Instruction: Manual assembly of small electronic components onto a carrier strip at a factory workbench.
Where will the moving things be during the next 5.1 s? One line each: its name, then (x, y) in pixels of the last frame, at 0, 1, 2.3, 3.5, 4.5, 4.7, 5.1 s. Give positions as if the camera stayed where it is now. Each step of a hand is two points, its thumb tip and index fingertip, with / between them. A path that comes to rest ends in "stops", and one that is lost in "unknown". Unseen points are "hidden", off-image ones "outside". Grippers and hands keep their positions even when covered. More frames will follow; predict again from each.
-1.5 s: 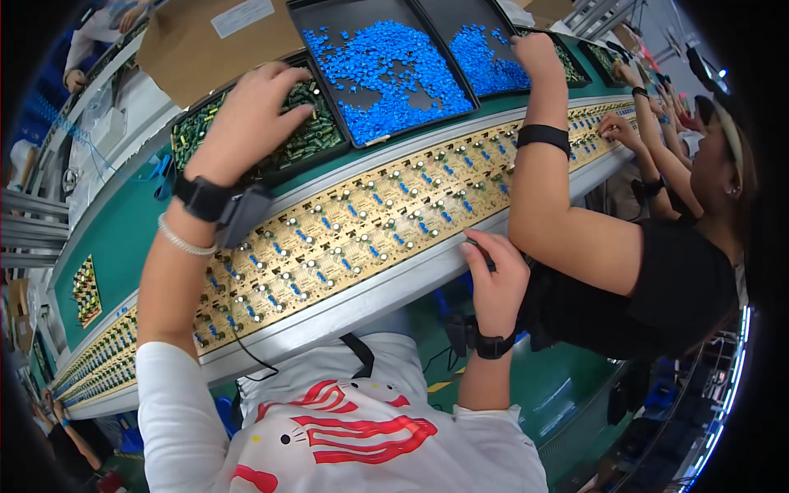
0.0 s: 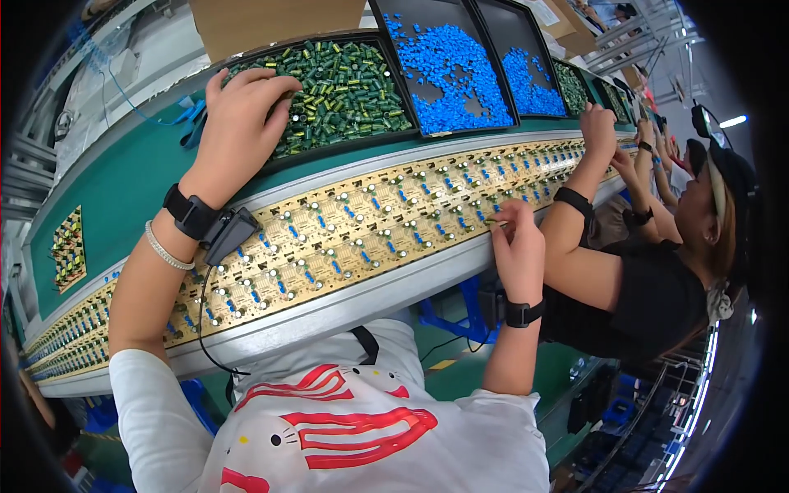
small green capacitor: hidden (329, 147) (478, 176) hidden hidden hidden hidden
small green capacitor: hidden hidden hidden (498, 239) (497, 220) stops
left hand: (281, 99)/(291, 85) (319, 150)/(323, 140) (471, 175)/(474, 173) (471, 146)/(480, 137) (443, 108)/(444, 112) stops
right hand: (497, 226)/(503, 206) (410, 145)/(412, 132) (483, 263)/(482, 256) (494, 246)/(499, 235) (504, 225)/(500, 212) (503, 224)/(500, 209) (505, 225)/(500, 216)

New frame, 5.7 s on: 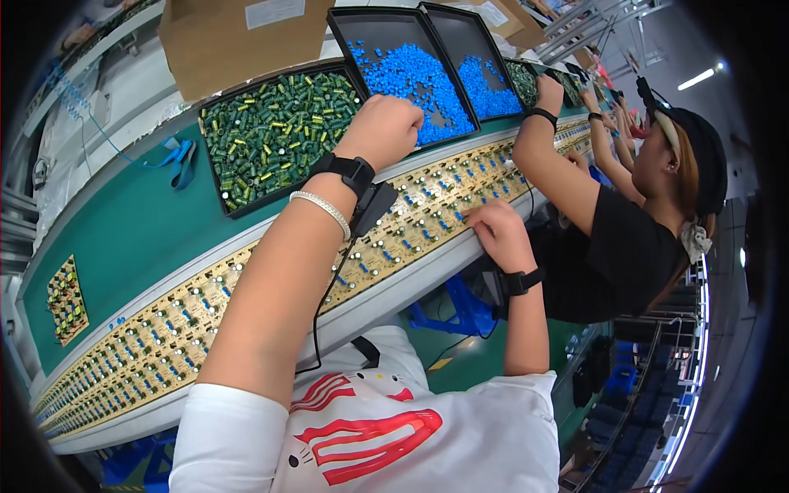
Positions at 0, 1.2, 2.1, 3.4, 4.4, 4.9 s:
left hand: (411, 128)/(411, 130) (403, 132)/(405, 133) (414, 141)/(420, 140) (542, 444)/(570, 428) (516, 457)/(556, 420) (519, 392)/(561, 404)
right hand: (477, 224)/(472, 222) (419, 119)/(418, 119) (453, 139)/(449, 136) (461, 139)/(458, 135) stops

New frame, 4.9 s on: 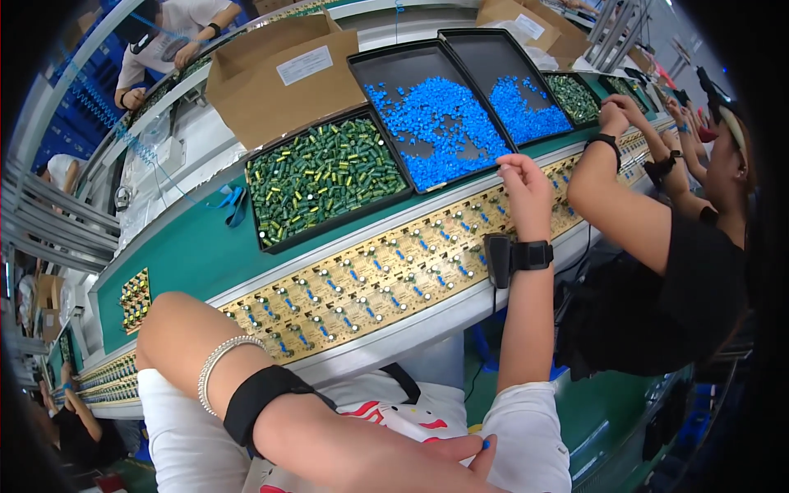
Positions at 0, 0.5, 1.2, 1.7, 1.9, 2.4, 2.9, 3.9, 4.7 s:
left hand: (484, 455)/(549, 482) (434, 374)/(460, 362) (480, 242)/(497, 244) (482, 251)/(495, 254) (477, 275)/(487, 272) (485, 263)/(490, 262) (482, 244)/(493, 244) (469, 246)/(482, 249) (473, 250)/(480, 254)
right hand: (502, 168)/(497, 160) (560, 181)/(555, 169) (506, 312)/(505, 306) (501, 314)/(500, 309) (497, 314)/(495, 309) (497, 315)/(496, 310) (497, 315)/(496, 309) (497, 314)/(497, 308) (511, 314)/(509, 309)

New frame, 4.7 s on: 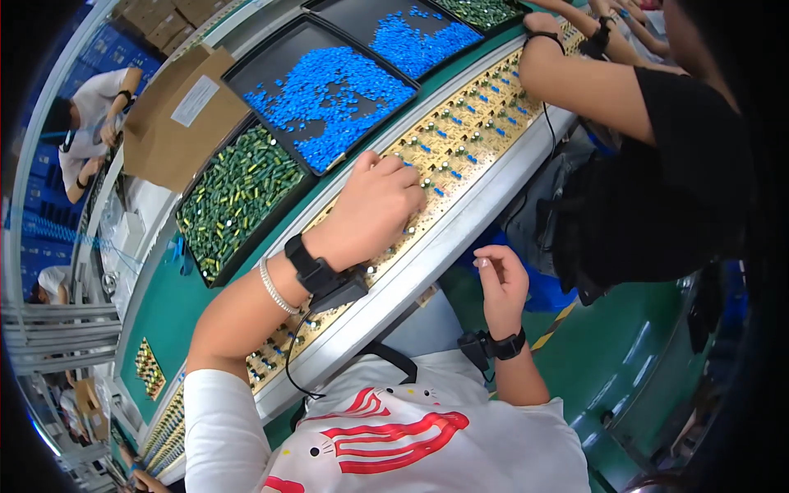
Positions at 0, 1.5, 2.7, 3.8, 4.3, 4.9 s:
left hand: (407, 209)/(415, 210) (413, 203)/(415, 209) (408, 211)/(411, 212) (325, 191)/(334, 168) (252, 212)/(256, 204) (243, 211)/(241, 203)
right hand: (481, 259)/(476, 254) (465, 266)/(462, 258) (455, 268)/(450, 260) (468, 240)/(465, 230) (433, 209)/(425, 193) (432, 213)/(421, 198)

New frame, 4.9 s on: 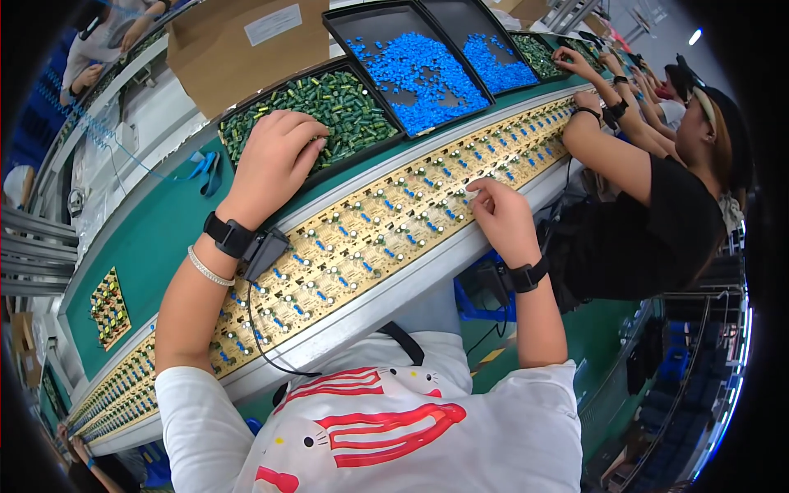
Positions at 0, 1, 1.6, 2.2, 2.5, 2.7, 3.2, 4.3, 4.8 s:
small green capacitor: hidden (309, 132) hidden hidden hidden (440, 181) hidden hidden hidden
left hand: (319, 143)/(320, 135) (298, 131)/(305, 127) (381, 155)/(385, 147) (433, 177)/(438, 174) (433, 185)/(440, 181) (431, 182)/(439, 171) (300, 137)/(299, 123) (290, 122)/(289, 115) (302, 132)/(302, 123)
right hand: (477, 205)/(471, 190) (337, 139)/(333, 129) (512, 147)/(507, 146) (525, 227)/(525, 226) (518, 225)/(519, 223) (494, 223)/(493, 218) (451, 259)/(446, 260) (436, 227)/(446, 252) (434, 225)/(443, 251)

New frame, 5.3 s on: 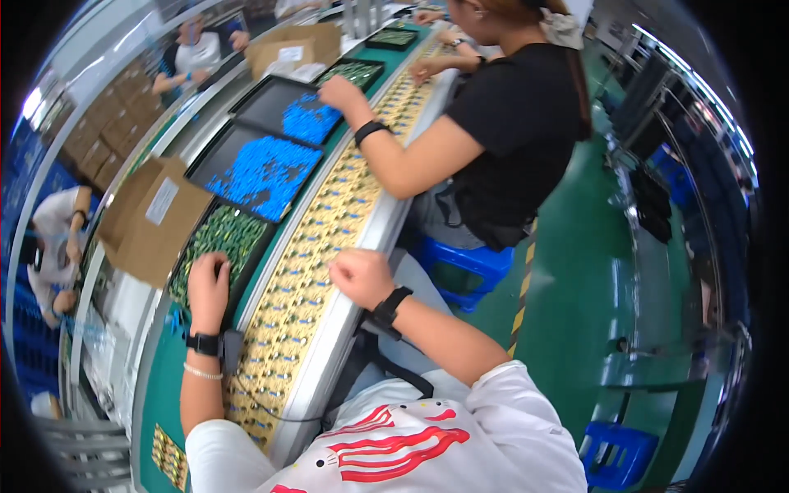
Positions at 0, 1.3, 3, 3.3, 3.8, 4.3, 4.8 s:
small green capacitor: hidden hidden hidden hidden (367, 251) (345, 259) (330, 262)
small green capacitor: hidden hidden hidden hidden hidden (237, 338) (275, 325)
left hand: (224, 266)/(221, 262) (503, 272)/(506, 269) (517, 292)/(519, 285) (414, 347)/(429, 325) (212, 347)/(209, 335) (237, 345)/(235, 338) (271, 333)/(273, 322)
right hand: (331, 266)/(345, 274) (466, 332)/(463, 337) (508, 329)/(508, 326) (507, 287)/(505, 283) (373, 249)/(366, 241) (354, 258)/(340, 252) (345, 264)/(329, 258)

